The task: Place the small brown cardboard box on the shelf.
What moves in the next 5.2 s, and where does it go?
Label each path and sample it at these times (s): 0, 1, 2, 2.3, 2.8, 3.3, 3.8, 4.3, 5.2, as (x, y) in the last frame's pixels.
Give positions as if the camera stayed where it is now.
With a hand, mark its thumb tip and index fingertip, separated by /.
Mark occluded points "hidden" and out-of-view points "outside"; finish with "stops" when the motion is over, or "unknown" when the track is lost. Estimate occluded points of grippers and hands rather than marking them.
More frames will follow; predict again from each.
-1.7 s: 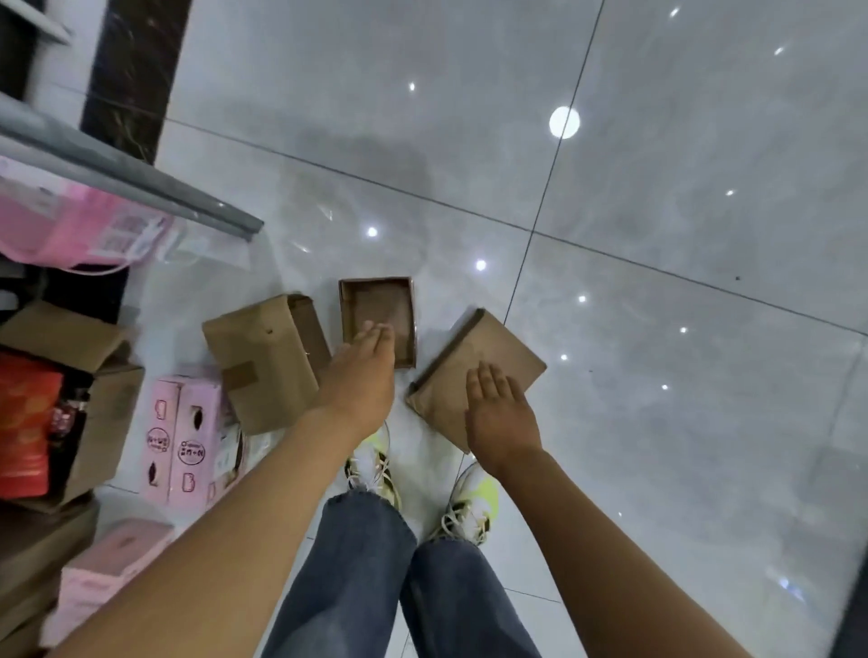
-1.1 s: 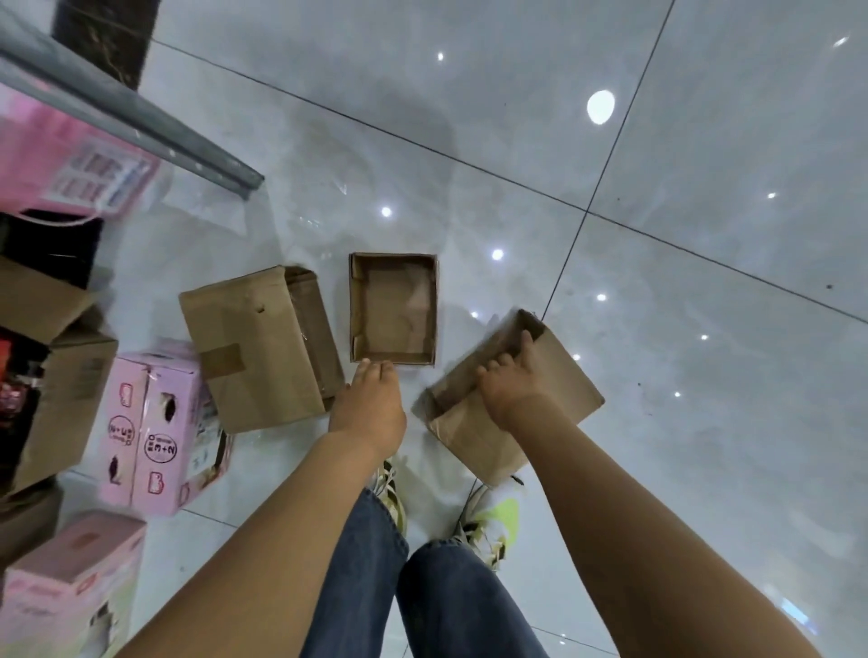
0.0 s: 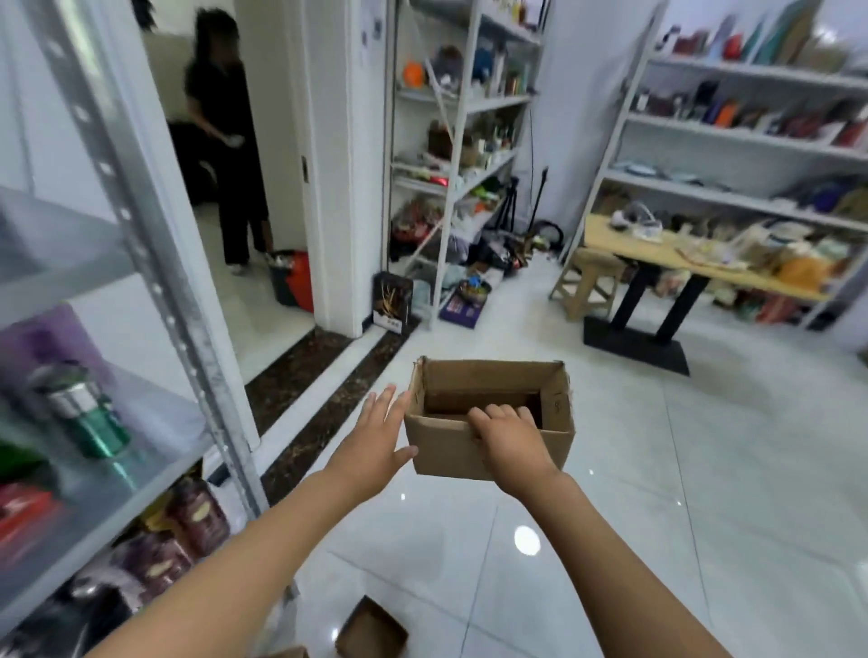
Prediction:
narrow open brown cardboard box: (490, 418) outside outside outside outside outside outside outside outside
left hand: (415, 440)/(403, 384) outside outside outside outside outside outside outside (302, 496)/(299, 479)
right hand: (488, 453)/(467, 421) (154, 346)/(130, 235) outside outside outside outside outside (71, 282)/(43, 263) (365, 530)/(360, 532)

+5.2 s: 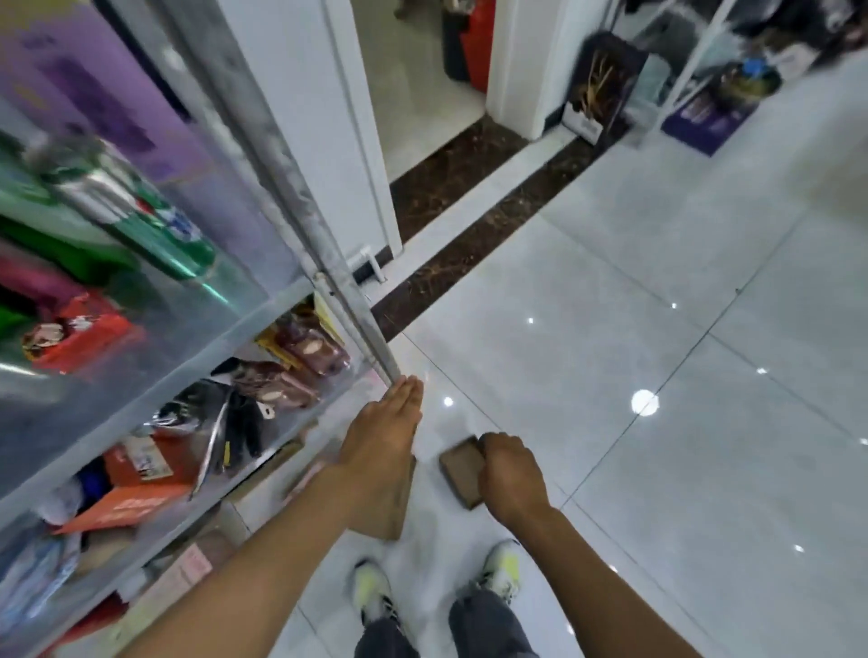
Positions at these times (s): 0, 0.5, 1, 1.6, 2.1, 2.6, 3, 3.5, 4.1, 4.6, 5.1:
shallow orange-brown cardboard box: (462, 471) (462, 471) (462, 471) (474, 472) (498, 443) (521, 359) (525, 337) hidden hidden hidden hidden
left hand: (417, 399)/(419, 368) (431, 446)/(437, 423) (413, 473)/(414, 455) (434, 441)/(464, 423) (467, 439)/(481, 427) (476, 411)/(503, 394) (497, 433)/(515, 418) unknown
right hand: (490, 463)/(483, 452) (482, 502)/(472, 481) (454, 508)/(449, 494) (488, 504)/(476, 500) (534, 473)/(521, 464) (644, 404)/(623, 390) (681, 403)/(648, 370) unknown

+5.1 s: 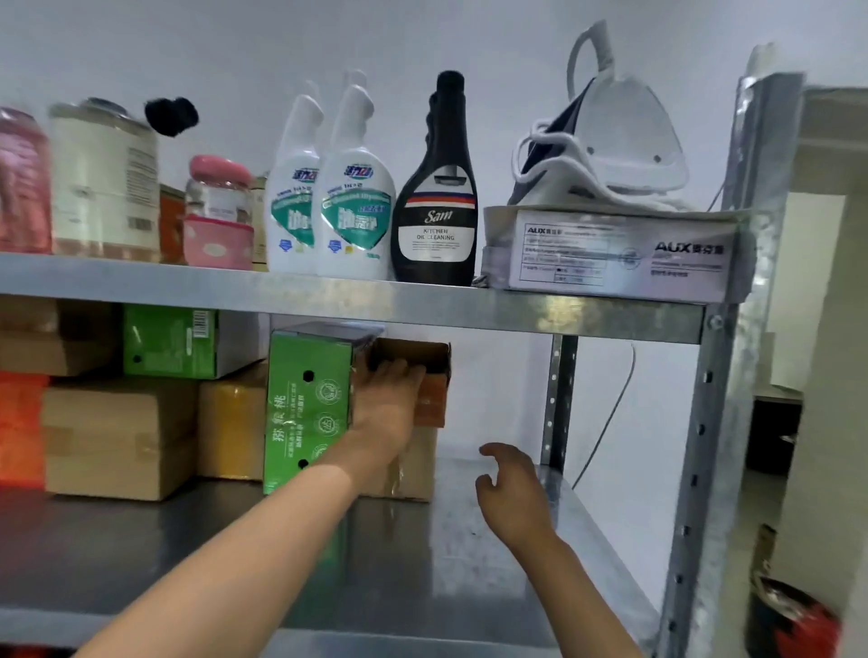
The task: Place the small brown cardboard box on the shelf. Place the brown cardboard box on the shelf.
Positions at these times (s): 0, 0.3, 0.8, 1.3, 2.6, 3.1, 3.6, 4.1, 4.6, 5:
shallow orange-brown cardboard box: (407, 383) (424, 373) (427, 368) (417, 380) hidden hidden hidden hidden hidden hidden
left hand: (405, 422)/(419, 375) (437, 379)/(430, 365) (428, 371)/(431, 352) (423, 421)/(432, 381) outside outside outside outside outside outside
right hand: (488, 475)/(481, 444) (496, 469)/(487, 441) (486, 470)/(476, 443) (483, 485)/(475, 455) outside outside outside outside outside outside

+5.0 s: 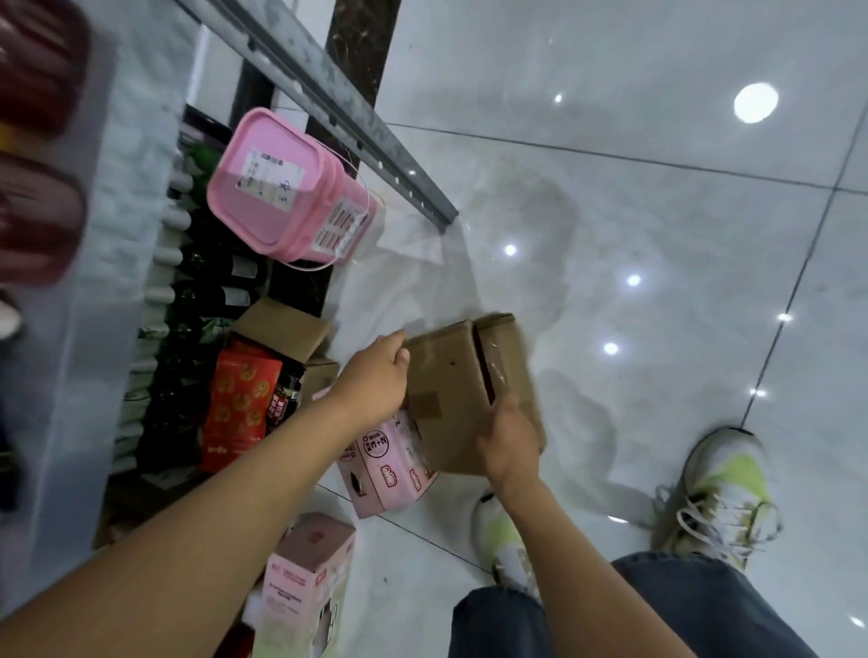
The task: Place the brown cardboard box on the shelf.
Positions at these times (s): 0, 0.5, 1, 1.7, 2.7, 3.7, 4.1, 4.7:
taped brown cardboard box with flap: (471, 395) outside hidden hidden hidden hidden hidden hidden
right hand: (491, 429)/(500, 411) outside unknown

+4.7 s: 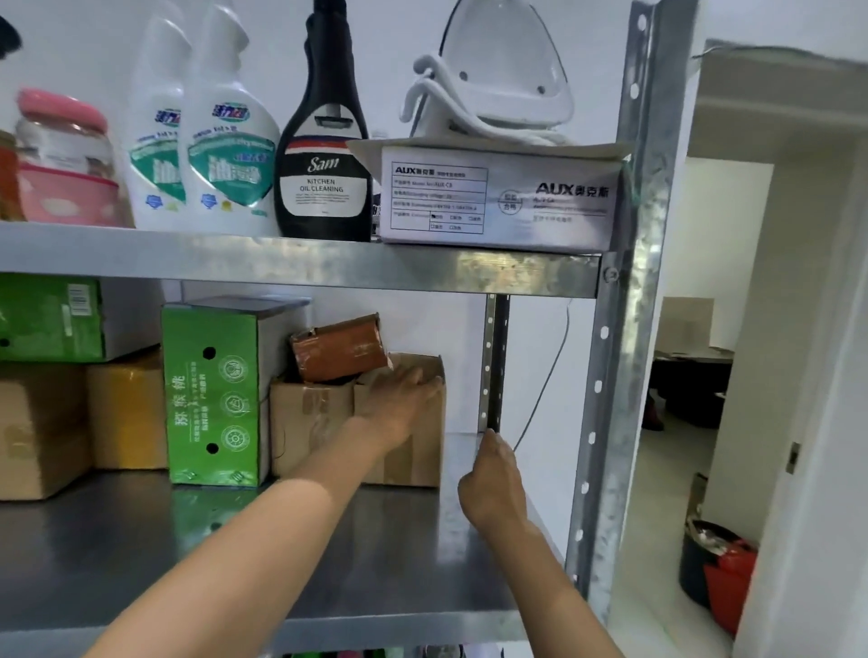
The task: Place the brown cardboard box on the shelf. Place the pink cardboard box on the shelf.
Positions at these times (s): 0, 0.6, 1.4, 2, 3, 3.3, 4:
taped brown cardboard box with flap: (400, 421) (406, 413) (409, 405) stops
left hand: (408, 410)/(438, 366) (408, 394)/(424, 352) (324, 535)/(321, 475) outside outside outside outside
right hand: (482, 477)/(485, 438) (464, 466)/(470, 422) (403, 546)/(414, 487) outside outside outside outside

